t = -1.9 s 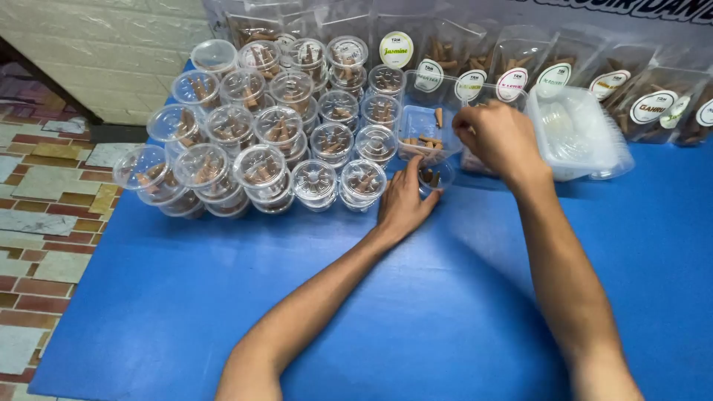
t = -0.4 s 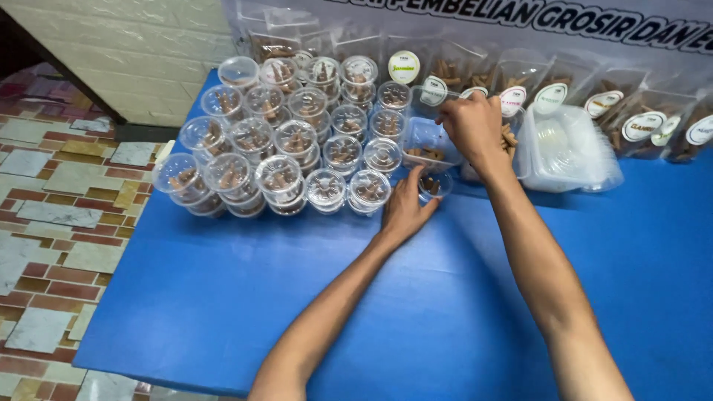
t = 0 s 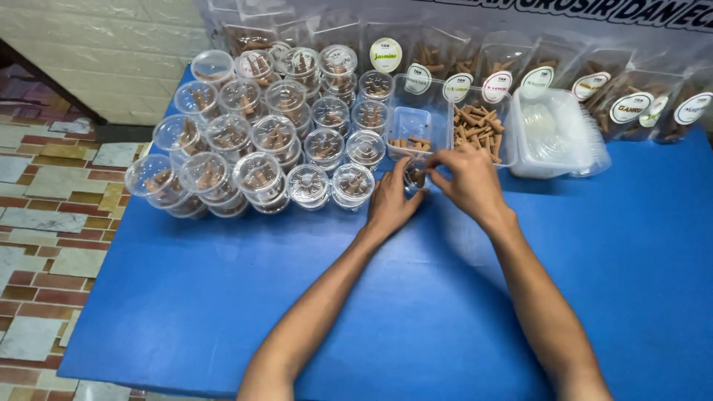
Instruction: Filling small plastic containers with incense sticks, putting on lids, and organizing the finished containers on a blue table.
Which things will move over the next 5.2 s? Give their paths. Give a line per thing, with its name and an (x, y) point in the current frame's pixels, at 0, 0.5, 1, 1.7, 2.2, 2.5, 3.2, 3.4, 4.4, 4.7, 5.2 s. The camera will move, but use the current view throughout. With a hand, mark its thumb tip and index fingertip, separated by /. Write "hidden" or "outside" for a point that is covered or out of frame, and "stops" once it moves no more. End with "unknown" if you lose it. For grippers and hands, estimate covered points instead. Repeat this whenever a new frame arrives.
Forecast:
small clear plastic cup with incense cones: (416, 177) (417, 174) (418, 173) (437, 182) (522, 192) (530, 190) (527, 192) (527, 192) (527, 191) (527, 192) (505, 193)
clear round plastic lid: hidden hidden hidden hidden hidden hidden hidden hidden hidden (567, 133) (581, 159)
left hand: (424, 193)/(409, 159) (422, 194)/(409, 157) (421, 194)/(409, 157) (440, 199)/(430, 168) (524, 206)/(515, 179) (525, 207)/(519, 177) (527, 210)/(518, 177) (527, 209)/(518, 177) (527, 209)/(517, 177) (527, 209)/(518, 176) (506, 214)/(500, 179)
right hand: (432, 174)/(430, 166) (425, 184)/(423, 177) (422, 183)/(416, 176) (444, 188)/(447, 177) (533, 197)/(535, 191) (547, 191)/(549, 187) (559, 157)/(558, 155) (561, 156)/(559, 146) (543, 150)/(551, 146) (566, 138)/(566, 130) (573, 147)/(573, 144)

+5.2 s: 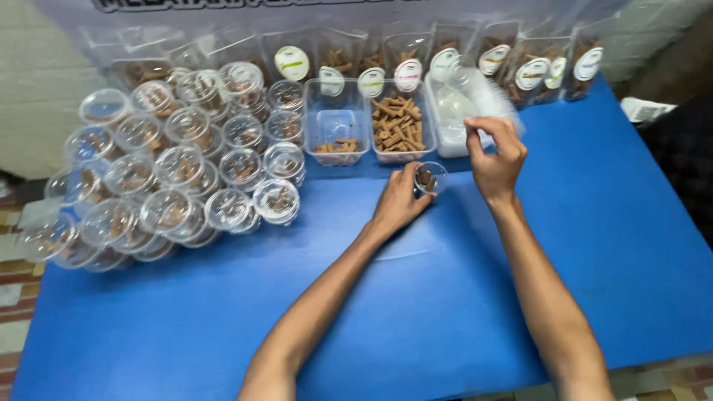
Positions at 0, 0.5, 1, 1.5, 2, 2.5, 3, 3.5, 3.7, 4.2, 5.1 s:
small clear plastic cup with incense cones: (429, 178) (352, 181) (347, 181) stops
clear round plastic lid: (479, 135) (364, 174) (362, 177) (364, 179) (356, 187) (355, 191) stops
left hand: (434, 198)/(423, 165) (362, 199)/(343, 168) (362, 200)/(334, 162) (358, 197)/(333, 167) (346, 189)/(336, 172) (343, 189)/(345, 181) (347, 191)/(349, 184) (350, 192)/(351, 182) (346, 189)/(345, 176) stops
right hand: (471, 125)/(468, 122) (378, 167)/(379, 162) (377, 169)/(381, 163) (379, 171)/(379, 163) (374, 176)/(372, 172) (369, 179)/(364, 171) (367, 181)/(362, 175) stops

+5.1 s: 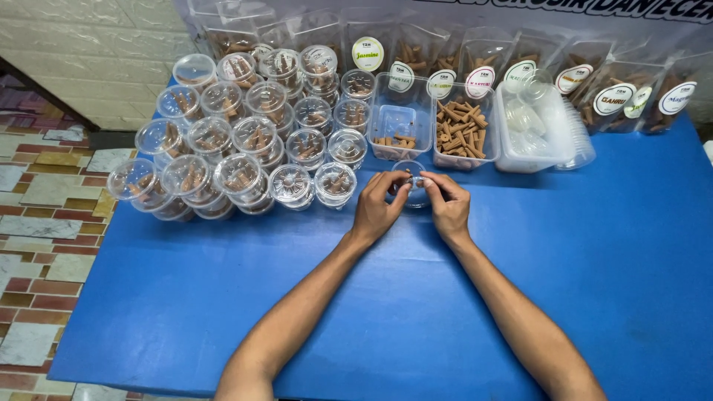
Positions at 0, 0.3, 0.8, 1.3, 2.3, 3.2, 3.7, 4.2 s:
clear round plastic lid: (414, 190) (414, 193) (413, 195) (413, 195) (414, 192) (417, 192) (448, 174) (442, 169)
left hand: (409, 184)/(410, 176) (406, 181)/(410, 177) (410, 186)/(414, 181) (412, 187)/(417, 182) (408, 185)/(413, 179) (414, 189)/(418, 180) (409, 196)/(399, 181) (419, 197)/(402, 184)
right hand: (427, 180)/(421, 172) (426, 180)/(420, 172) (421, 183)/(415, 175) (418, 184)/(415, 178) (425, 181)/(418, 176) (424, 182)/(418, 182) (465, 165)/(458, 160) (449, 166)/(441, 159)

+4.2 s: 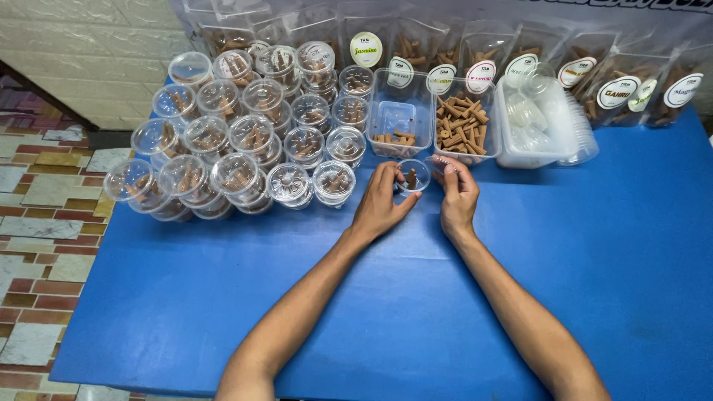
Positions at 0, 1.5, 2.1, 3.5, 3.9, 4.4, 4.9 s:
clear round plastic lid: (441, 166) (410, 172) stops
left hand: (418, 195)/(401, 182) (409, 193)/(396, 174) (411, 188)/(400, 171) (409, 178)/(401, 170) (405, 177)/(400, 165) stops
right hand: (449, 164)/(440, 156) (407, 188)/(403, 175) (410, 187)/(405, 171) (422, 180)/(423, 164) stops

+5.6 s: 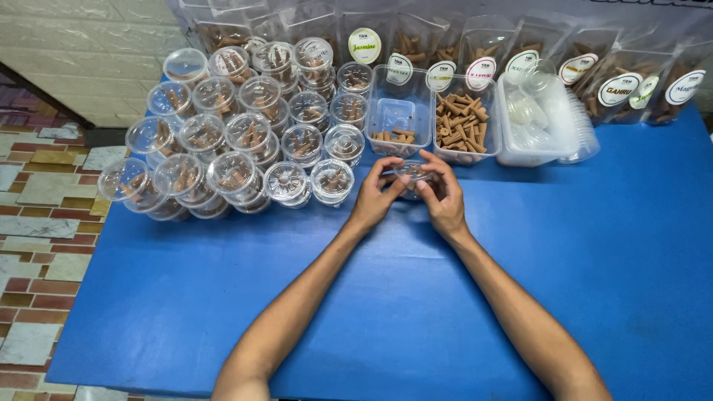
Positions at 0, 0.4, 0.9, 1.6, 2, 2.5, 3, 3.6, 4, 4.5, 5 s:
small clear plastic cup with incense cones: (410, 178) (410, 179) (411, 175) (415, 176) (420, 178) (411, 144) (358, 64) (354, 60) stops
clear round plastic lid: (410, 173) (410, 171) (411, 170) (415, 173) (420, 174) (410, 140) (358, 61) (353, 56) stops
left hand: (410, 177)/(402, 158) (410, 179)/(403, 158) (408, 175)/(405, 161) (415, 187)/(405, 163) (419, 190)/(409, 170) (419, 172)/(407, 147) (361, 89)/(353, 46) (351, 78)/(347, 46) (317, 45)/(325, 38) (298, 65)/(318, 61) (303, 77)/(324, 32)
right hand: (416, 183)/(420, 168) (416, 181)/(421, 170) (423, 179)/(426, 165) (435, 172)/(427, 164) (436, 174)/(430, 162) (441, 142)/(439, 128) (375, 63)/(365, 55) (365, 55)/(357, 46) (365, 51)/(357, 48) (361, 68)/(358, 57) (358, 68)/(356, 57)

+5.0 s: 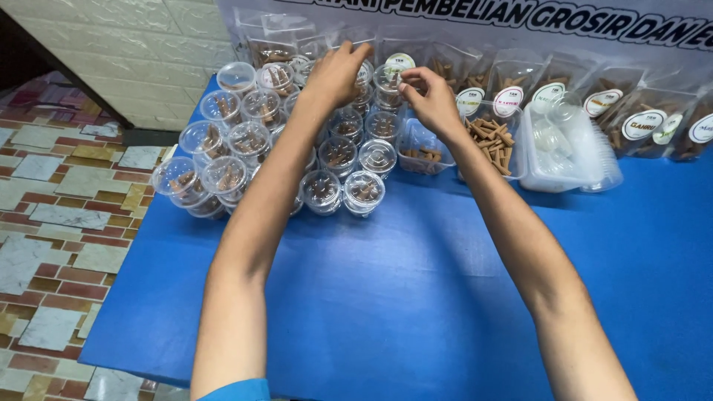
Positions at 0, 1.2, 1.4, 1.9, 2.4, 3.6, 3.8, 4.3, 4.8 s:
stack of empty clear plastic cups: (604, 166) (610, 174) (599, 173) (589, 172) (598, 188) (515, 205) stops
left hand: (346, 90)/(369, 51) (606, 205)/(622, 160) (621, 207)/(624, 152) (605, 196)/(602, 150) (611, 206)/(602, 167) (499, 223)/(509, 191) (501, 221)/(506, 190) (499, 217)/(507, 189) (491, 217)/(498, 185)
right hand: (400, 85)/(398, 75) (619, 192)/(642, 155) (600, 205)/(633, 147) (585, 183)/(612, 146) (593, 208)/(617, 172) (518, 218)/(553, 197) (525, 213)/(549, 193) (514, 210)/(536, 191) (516, 209)/(543, 189)

